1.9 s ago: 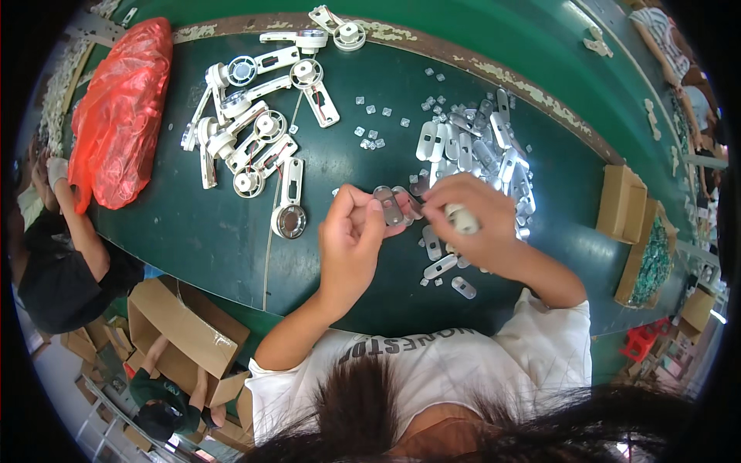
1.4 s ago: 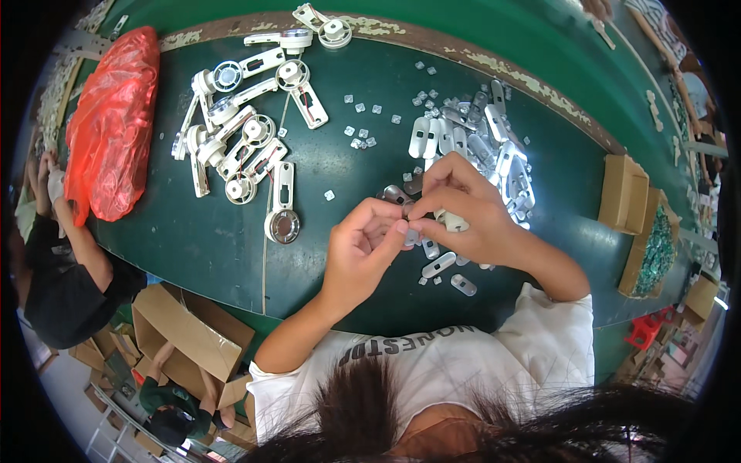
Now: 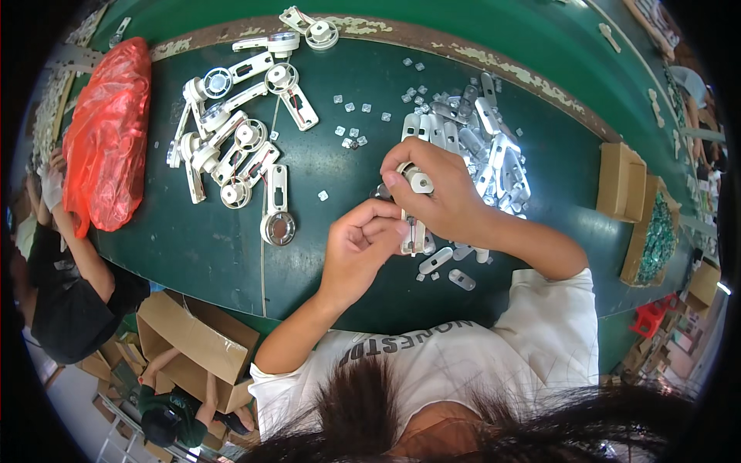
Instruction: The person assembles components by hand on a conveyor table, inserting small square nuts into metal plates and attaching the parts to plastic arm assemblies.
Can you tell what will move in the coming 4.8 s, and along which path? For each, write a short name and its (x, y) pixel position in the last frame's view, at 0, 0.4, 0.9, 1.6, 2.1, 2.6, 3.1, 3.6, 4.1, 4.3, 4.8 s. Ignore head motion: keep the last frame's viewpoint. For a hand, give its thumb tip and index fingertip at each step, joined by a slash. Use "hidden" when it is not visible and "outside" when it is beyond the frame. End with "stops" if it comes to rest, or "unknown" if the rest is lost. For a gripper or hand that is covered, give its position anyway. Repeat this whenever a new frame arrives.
white plastic arm assembly: (415, 206) (425, 215) (417, 209) outside stops
oval metal plate: hidden hidden hidden (383, 207) (364, 204) (370, 208) (362, 206) (381, 195) stops
left hand: (399, 224)/(407, 216) (412, 242)/(418, 209) (421, 230)/(425, 192) (363, 210)/(360, 193) (357, 211)/(349, 203) (360, 207)/(358, 185) (361, 208)/(355, 188) (369, 206)/(371, 192) (373, 210)/(371, 198) stops
right hand: (388, 183)/(395, 172) (398, 188)/(402, 182) (390, 183)/(396, 175) (403, 8)/outside (375, 163)/(366, 146) (395, 196)/(393, 187) (404, 220)/(393, 209) (399, 212)/(391, 201) (397, 206)/(392, 199) (397, 207)/(391, 198) (400, 213)/(396, 206)

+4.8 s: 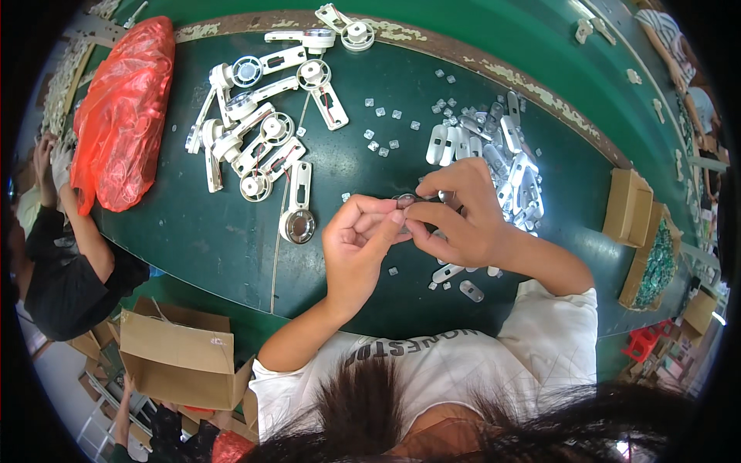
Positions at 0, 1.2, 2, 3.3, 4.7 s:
white plastic arm assembly: (298, 204) (274, 197) (437, 222) (426, 226) (438, 201)
oval metal plate: (405, 206) (350, 288) (435, 249) (424, 248) hidden
left hand: (394, 213)/(393, 205) (339, 279)/(340, 284) (415, 229)/(419, 236) (418, 240)/(425, 223) (423, 249)/(419, 238)
right hand: (421, 220)/(420, 213) (303, 202)/(263, 182) (440, 184)/(421, 180) (406, 210)/(403, 188) (440, 193)/(438, 159)

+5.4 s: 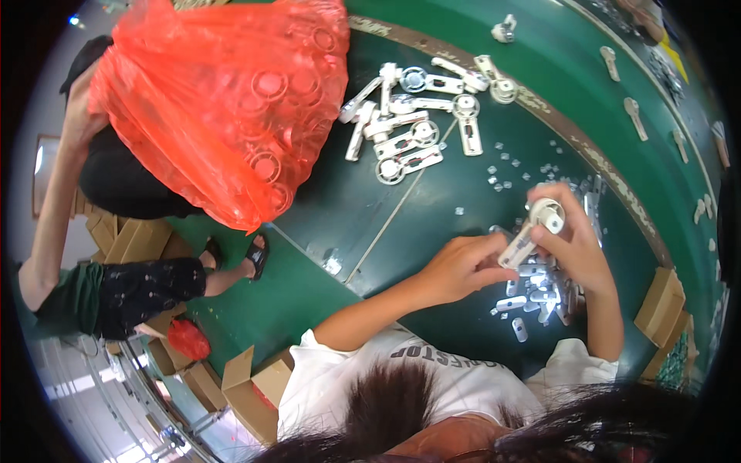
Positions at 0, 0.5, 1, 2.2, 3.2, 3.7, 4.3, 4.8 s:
white plastic arm assembly: (531, 231) (598, 150) (628, 99) (534, 249) hidden hidden hidden hidden
oval metal plate: hidden hidden hidden (509, 235) (515, 230) (518, 227) (527, 247) (520, 247)
left hand: (508, 285)/(505, 257) (484, 246)/(478, 213) (413, 131)/(393, 96) (510, 251)/(522, 217) (498, 234)/(499, 223) (507, 231)/(511, 223) (520, 248)/(525, 239) (516, 243)/(515, 243)
right hand: (530, 231)/(533, 203) (588, 78)/(592, 54) (402, 104)/(391, 79) (560, 210)/(545, 226) (544, 250)/(545, 244) (536, 255)/(536, 240) (534, 252)/(541, 246) (535, 250)/(541, 244)

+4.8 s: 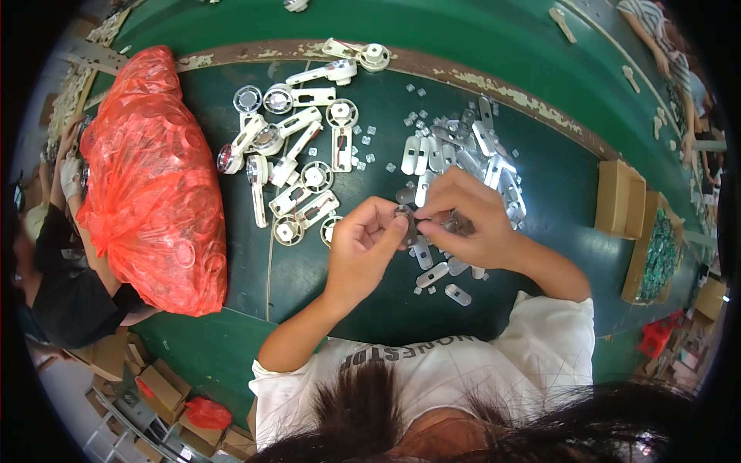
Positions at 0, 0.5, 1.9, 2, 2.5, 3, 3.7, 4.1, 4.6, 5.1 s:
white plastic arm assembly: hidden hidden (428, 235) (428, 236) (421, 229) (405, 211) (400, 196) (404, 211) (412, 203) (414, 210)
oval metal plate: (406, 225) (413, 229) (430, 257) (429, 257) (426, 254) (426, 245) (410, 224) (412, 243) (415, 233) (417, 245)
left hand: (404, 220)/(405, 219) (408, 218)/(418, 215) (414, 233)/(430, 231) (414, 232)/(431, 231) (420, 248)/(430, 240) (413, 230)/(423, 222) (407, 241)/(402, 229) (411, 261)/(394, 257) (419, 267)/(418, 229) (417, 266)/(416, 248)
right hand: (427, 221)/(429, 213) outside (419, 214)/(420, 195) (418, 212)/(419, 194) (417, 215)/(415, 188) (415, 214)/(401, 181) (421, 206)/(415, 158) (425, 222)/(420, 172) (435, 219)/(435, 163) (432, 221)/(424, 180)

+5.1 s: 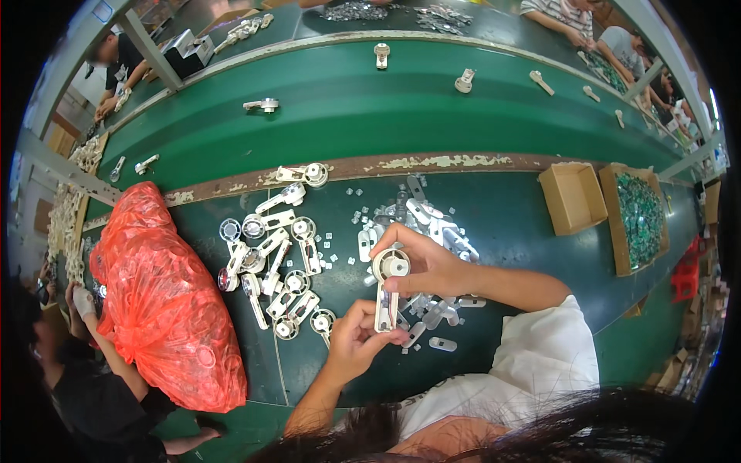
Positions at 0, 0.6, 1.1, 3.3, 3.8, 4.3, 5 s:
white plastic arm assembly: (388, 287) (389, 278) (384, 245) (345, 292) stops
oval metal plate: (386, 313) (389, 302) (384, 267) hidden hidden hidden hidden
left hand: (395, 331)/(389, 316) (401, 319)/(393, 320) (403, 321)/(374, 279) unknown
right hand: (388, 290)/(374, 260) (391, 283)/(368, 248) (388, 245)/(371, 221) unknown

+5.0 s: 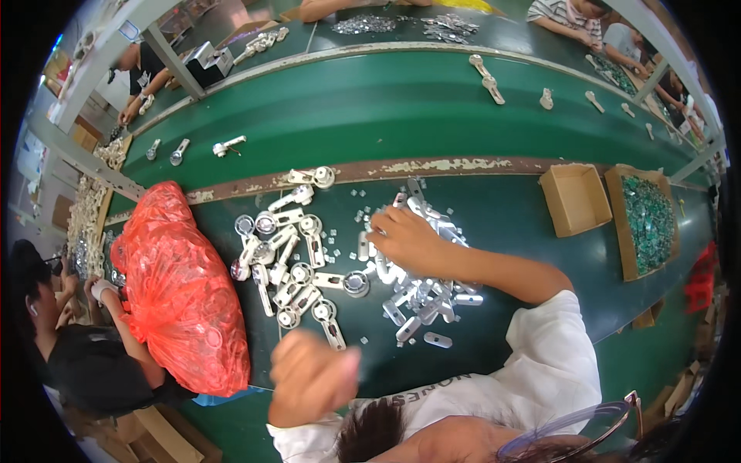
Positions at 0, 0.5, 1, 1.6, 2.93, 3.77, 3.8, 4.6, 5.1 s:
oval metal plate: hidden hidden (361, 257) (361, 286) (333, 266) (336, 276) (336, 276) (345, 274) (343, 271)
left hand: (357, 353)/(359, 353) (375, 298)/(378, 288) (389, 421)/(422, 444) (345, 282)/(373, 277) (332, 270)/(336, 266) (335, 275)/(326, 264) (335, 275)/(327, 263) (341, 277)/(341, 267) (342, 276)/(340, 266)
right hand: (390, 246)/(377, 237) (376, 258)/(371, 247) (370, 248)/(358, 241) (387, 306)/(379, 307) (367, 246)/(358, 240) (360, 276)/(351, 266) (359, 275)/(351, 265) (356, 269)/(347, 263) (358, 275)/(349, 269)

